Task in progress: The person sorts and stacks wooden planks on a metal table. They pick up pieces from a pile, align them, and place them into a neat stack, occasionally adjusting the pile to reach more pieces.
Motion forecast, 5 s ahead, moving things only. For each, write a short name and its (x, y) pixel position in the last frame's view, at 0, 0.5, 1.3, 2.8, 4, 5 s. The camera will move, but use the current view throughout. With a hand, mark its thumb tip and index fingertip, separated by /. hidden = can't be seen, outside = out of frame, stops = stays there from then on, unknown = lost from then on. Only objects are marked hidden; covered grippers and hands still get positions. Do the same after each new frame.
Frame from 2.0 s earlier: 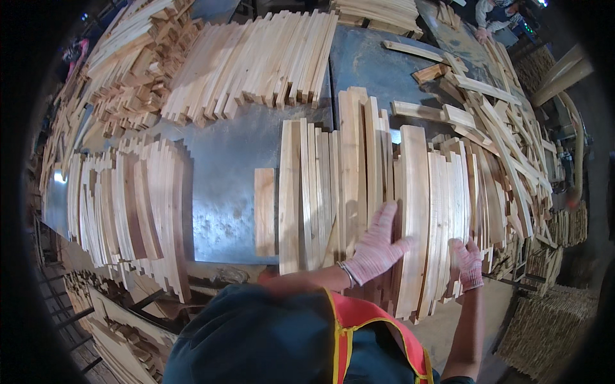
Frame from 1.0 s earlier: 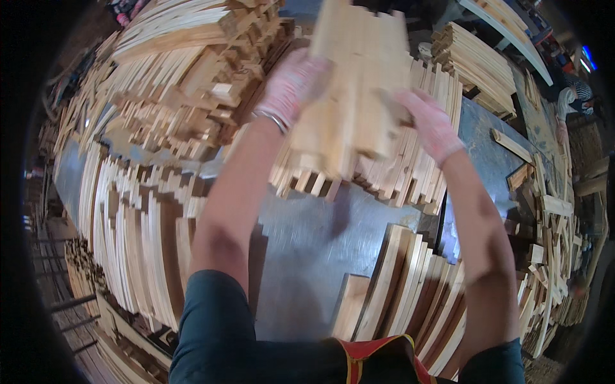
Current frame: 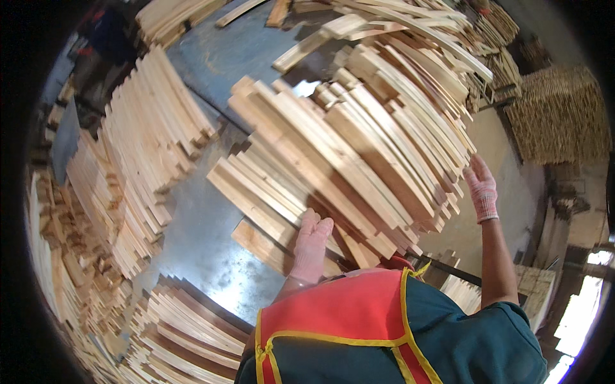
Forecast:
bundle of pale wooden strips: (394, 144) (394, 144) (390, 141) (127, 129) (125, 123) (125, 123)
small bunch of long planks: (307, 158) (307, 158) (307, 158) hidden (320, 160) (192, 67)
left hand: (325, 222)/(312, 210) (322, 188)/(312, 191) (408, 179)/(362, 169) (113, 167)/(106, 167) (361, 208)/(322, 201) (223, 82)/(193, 90)
right hand: (464, 169)/(472, 154) (446, 144)/(452, 131) (441, 147)/(434, 133) (166, 117)/(168, 97) (353, 201)/(356, 166) (218, 82)/(214, 55)

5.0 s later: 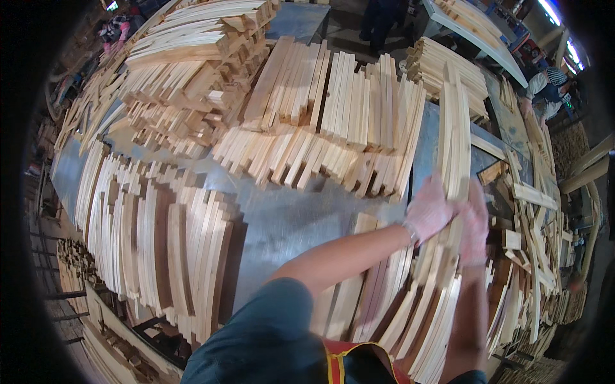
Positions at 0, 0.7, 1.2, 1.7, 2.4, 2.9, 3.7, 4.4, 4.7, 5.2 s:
small bunch of long planks: (454, 163) (408, 101) (403, 106) stops
tan wooden plank: (269, 79) (273, 73) (275, 73) (342, 157) (497, 380) (545, 355) hidden hidden hidden hidden
bunch of bark-edged planks: hidden hidden hidden hidden (431, 294) (431, 294) (422, 300) (419, 272) (417, 276) (319, 272)
bundle of whitish wooden strips: (449, 336) (449, 336) (449, 336) (449, 336) (449, 336) (449, 336) (424, 321) (412, 320) (411, 319) (410, 304)
left hand: (459, 205)/(437, 175) (284, 126)/(276, 104) (271, 104)/(262, 99) (256, 210)/(267, 182) (362, 341)/(363, 323) (356, 352)/(356, 335) (425, 323)/(408, 297) (402, 296)/(391, 286) (408, 309)/(401, 293) (307, 328)/(300, 305)
right hand: (460, 202)/(470, 179) (422, 144)/(429, 133) (442, 223)/(449, 205) (417, 287)/(427, 248) outside/(486, 379) (533, 360)/(535, 356) (428, 383)/(429, 377) (424, 352)/(429, 340) (420, 334)/(430, 322) (431, 324)/(432, 318)

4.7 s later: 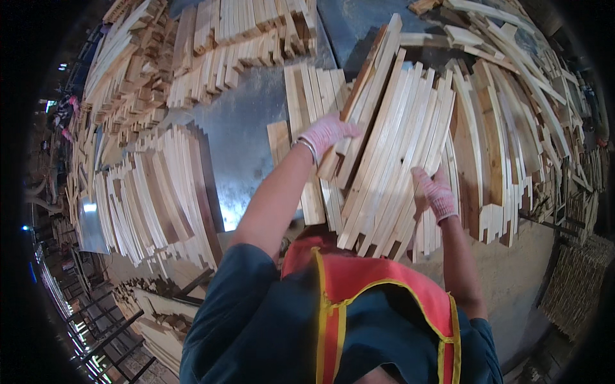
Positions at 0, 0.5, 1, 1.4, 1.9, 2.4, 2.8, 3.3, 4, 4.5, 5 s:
bunch of bark-edged planks: (362, 99) (248, 130) (181, 187) stops
bundle of whitish wooden strips: (399, 158) (399, 149) (409, 154) (402, 152) (327, 45) (221, 17) stops
wide bundle of wooden strips: hidden hidden (326, 129) (326, 129) (326, 129) (326, 129) (326, 129) (326, 129) (358, 159) (350, 149) (343, 147)
left hand: (366, 132)/(359, 125) (259, 184)/(253, 170) (202, 215)/(178, 207) (381, 161)/(354, 139) (306, 75)/(281, 63) (209, 10)/(199, 8) (210, 87)/(209, 74) (288, 170)/(280, 160) (281, 187)/(282, 179) (300, 160)/(288, 157) (309, 163)/(287, 153)
right hand: (414, 170)/(425, 157) (433, 164)/(435, 160) (425, 164)/(439, 158) (419, 169)/(428, 166) (360, 73)/(365, 65) (219, 23)/(234, 16) (386, 61)/(397, 58) (443, 262)/(441, 262) (415, 252)/(419, 244) (424, 190)/(432, 183) (420, 188)/(424, 177)

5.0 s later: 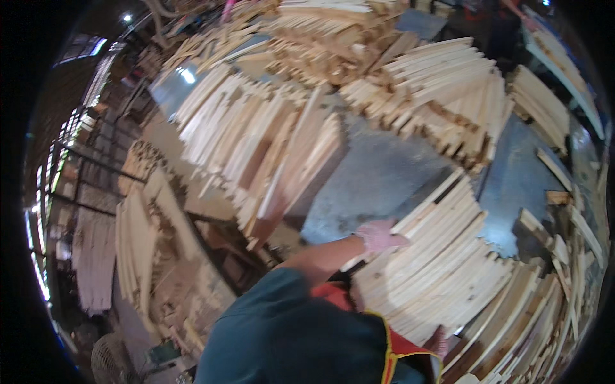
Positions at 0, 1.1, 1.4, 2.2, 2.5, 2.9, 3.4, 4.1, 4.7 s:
wide bundle of wooden strips: (432, 259) (464, 100) (450, 79) (461, 77) stops
large bundle of mixed planks: (514, 326) (514, 326) (514, 326) (514, 326) (514, 326) (501, 332) (501, 306) (431, 262) (389, 220)
left hand: (404, 249)/(392, 224) (432, 54)/(428, 59) (423, 48)/(408, 52) (432, 64)/(428, 51) (432, 303)/(438, 291) (465, 297)/(463, 288) (467, 269)/(466, 252) (359, 251)/(361, 230) (374, 244)/(371, 215)
right hand: (445, 328)/(451, 322) (508, 147)/(508, 146) (485, 113)/(496, 121) (490, 376)/(495, 370) (504, 382)/outside (481, 373)/(479, 369) (517, 346)/(510, 341) (475, 303)/(472, 293) (417, 235)/(431, 224)

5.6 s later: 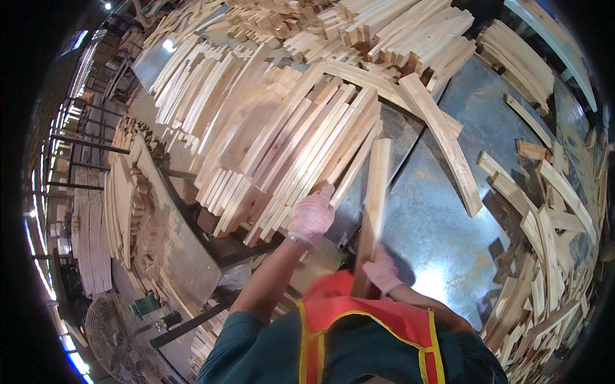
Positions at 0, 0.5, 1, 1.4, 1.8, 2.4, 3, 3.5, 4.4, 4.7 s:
flat pale plank: (444, 142) (427, 126) hidden hidden hidden hidden hidden hidden hidden hidden
long pale plank: (389, 91) (389, 91) (396, 103) (412, 116) (391, 149) hidden hidden hidden hidden hidden
short wide plank: hidden hidden hidden (509, 345) (509, 345) (497, 338) (501, 338) (491, 306) (503, 281) hidden
slim wooden plank: hidden hidden hidden hidden hidden hidden (472, 236) (385, 179) (397, 158) hidden
long knotty plank: hidden hidden hidden (536, 255) (536, 255) (536, 255) (536, 255) (462, 236) hidden hidden
left hand: (330, 207)/(327, 189) (325, 232)/(332, 210) (319, 231)/(326, 206) (329, 217)/(325, 193) (361, 203)/(357, 182) (533, 245)/(556, 225) (437, 267)/(444, 236) (337, 241)/(332, 219) (392, 193)/(398, 169) (443, 113)/(445, 104)
right hand: (362, 257)/(370, 246) (428, 182)/(446, 168) (405, 132)/(408, 125) (435, 187)/(437, 183) (386, 279)/(389, 260) (491, 351)/(507, 339) (503, 355)/(515, 333) (482, 252)/(474, 248) (502, 289)/(511, 273) (564, 207)/(574, 183)

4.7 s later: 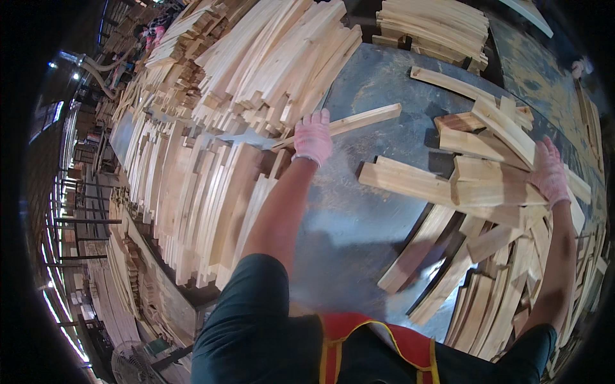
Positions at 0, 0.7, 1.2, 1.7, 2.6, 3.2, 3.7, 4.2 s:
thin pale plank: (336, 127) (192, 219) (183, 196) (184, 194) hidden hidden hidden hidden
pair of pale planks: (527, 149) (484, 176) (412, 188) (299, 217) (287, 203) (287, 203) hidden hidden
flat tan plank: hidden hidden hidden (454, 263) (480, 243) (415, 245) (299, 227) hidden
flat light plank: (423, 187) (423, 187) (423, 187) (423, 187) (423, 187) (401, 242) (281, 223) hidden
left hand: (325, 129)/(326, 118) (193, 204)/(197, 194) (200, 226)/(186, 206) (296, 268)/(276, 231) (275, 259)/(262, 234) (277, 254)/(260, 234) (295, 259)/(283, 238) (438, 259)/(451, 228)
right hand: (535, 181)/(542, 145) (503, 217)/(509, 172) (414, 236)/(428, 188) (276, 234)/(308, 227) (458, 248)/(451, 217) (388, 234)/(393, 198) (309, 281)/(324, 250) (567, 305)/(571, 303)

